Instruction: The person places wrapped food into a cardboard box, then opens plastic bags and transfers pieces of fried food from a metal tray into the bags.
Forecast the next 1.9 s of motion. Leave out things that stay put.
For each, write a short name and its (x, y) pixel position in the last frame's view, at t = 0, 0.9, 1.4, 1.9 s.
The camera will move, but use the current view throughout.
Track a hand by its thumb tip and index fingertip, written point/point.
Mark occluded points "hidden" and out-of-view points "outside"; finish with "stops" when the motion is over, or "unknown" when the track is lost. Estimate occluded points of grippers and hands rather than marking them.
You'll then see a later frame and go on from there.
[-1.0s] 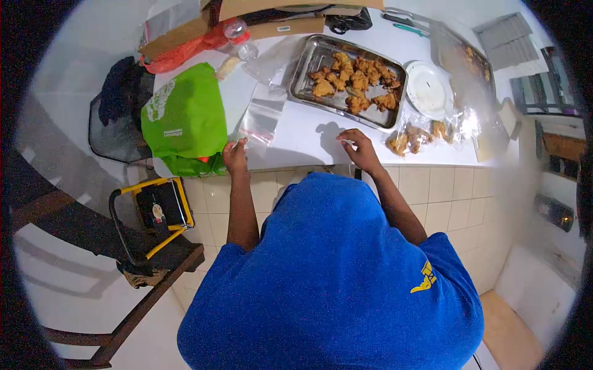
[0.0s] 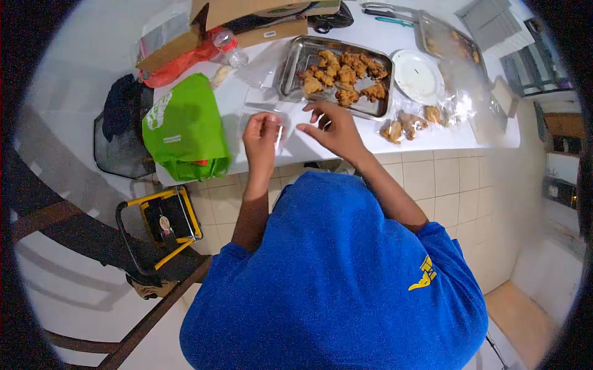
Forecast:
clear plastic zip bag: (269, 127) (314, 118) (334, 121) (397, 109)
left hand: (274, 118)/(273, 117) (319, 125)/(306, 126) (339, 123)/(327, 89) (398, 117)/(398, 110)
right hand: (302, 128)/(308, 109) (331, 118)/(309, 118) (349, 134)/(342, 129) (403, 108)/(402, 105)

